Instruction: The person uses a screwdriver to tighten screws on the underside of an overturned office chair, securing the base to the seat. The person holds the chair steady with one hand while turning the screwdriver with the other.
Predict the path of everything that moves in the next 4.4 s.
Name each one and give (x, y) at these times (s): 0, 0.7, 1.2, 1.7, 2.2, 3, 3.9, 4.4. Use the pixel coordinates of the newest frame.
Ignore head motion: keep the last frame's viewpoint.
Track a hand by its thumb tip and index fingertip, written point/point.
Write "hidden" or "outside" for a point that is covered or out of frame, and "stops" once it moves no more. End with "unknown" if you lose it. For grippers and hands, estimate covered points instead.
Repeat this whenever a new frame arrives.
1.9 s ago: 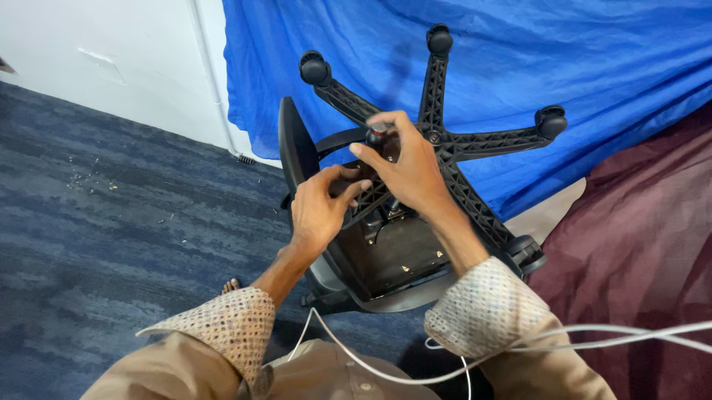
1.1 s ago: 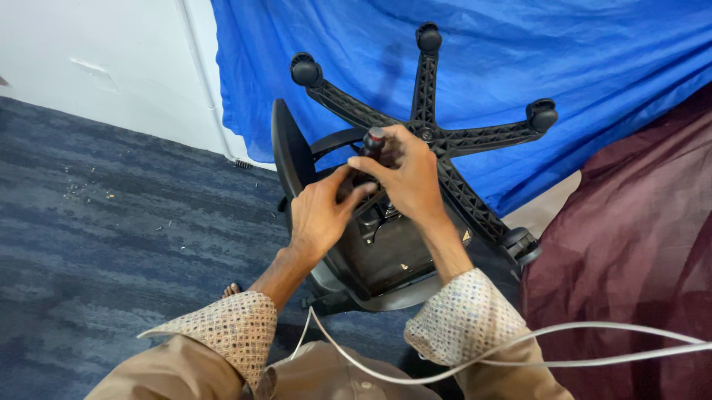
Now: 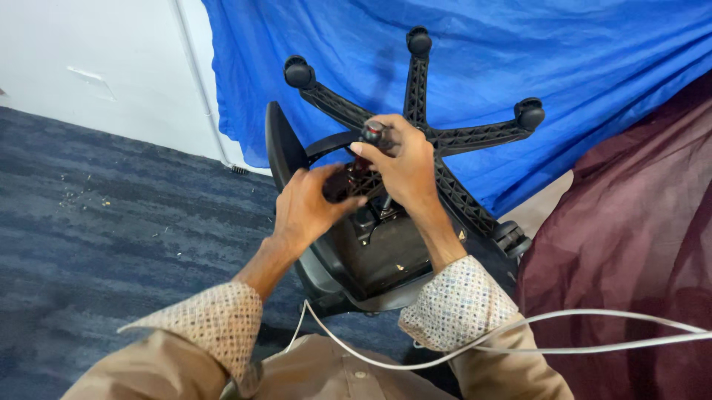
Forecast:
red and black screwdriver: (365, 151) (392, 152) (380, 150) (367, 155) (375, 164) (366, 176) (372, 186) (371, 180)
left hand: (359, 199)/(341, 168) (334, 208)/(331, 188) (326, 214)/(325, 197) (328, 219)/(325, 196) (362, 218)/(345, 193) (350, 194)/(353, 186) (341, 227)/(341, 216) (351, 215)/(349, 201)
right hand: (358, 143)/(370, 124) (395, 133)/(407, 115) (380, 136)/(388, 117) (363, 149)/(369, 126) (360, 162)/(383, 145) (356, 163)/(381, 152) (370, 187)/(376, 157) (373, 173)/(392, 156)

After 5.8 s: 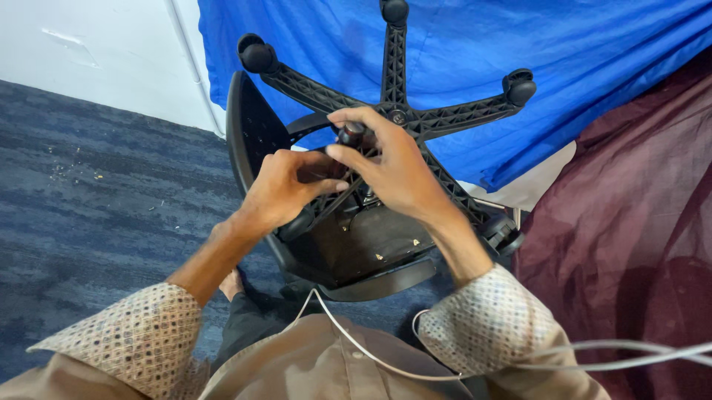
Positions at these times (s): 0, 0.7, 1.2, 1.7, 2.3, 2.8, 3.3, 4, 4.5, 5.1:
left hand: (343, 188)/(339, 167) (345, 187)/(337, 153) (345, 187)/(337, 161) (345, 186)/(335, 156) (351, 192)/(334, 160) (345, 187)/(329, 156) (340, 190)/(326, 163) (341, 182)/(338, 154) (339, 183)/(330, 160) (340, 184)/(339, 150)
right hand: (330, 152)/(337, 125) (328, 152)/(338, 129) (329, 149)/(339, 125) (335, 151)/(343, 120) (328, 154)/(352, 141) (325, 153)/(347, 137) (330, 147)/(353, 128) (330, 149)/(336, 109) (328, 151)/(338, 124) (333, 156)/(333, 121)

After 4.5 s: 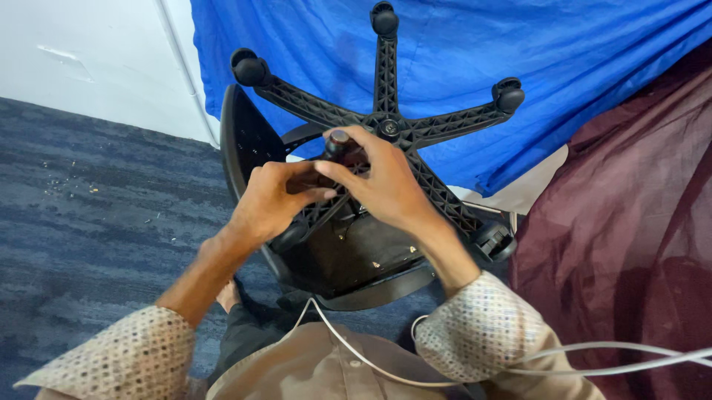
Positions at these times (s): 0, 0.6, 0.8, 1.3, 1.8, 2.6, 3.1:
right hand: (317, 166)/(328, 137) (323, 170)/(322, 135) (312, 174)/(334, 159) (316, 170)/(335, 152) (315, 174)/(336, 154) (311, 172)/(317, 145) (309, 171)/(316, 145)

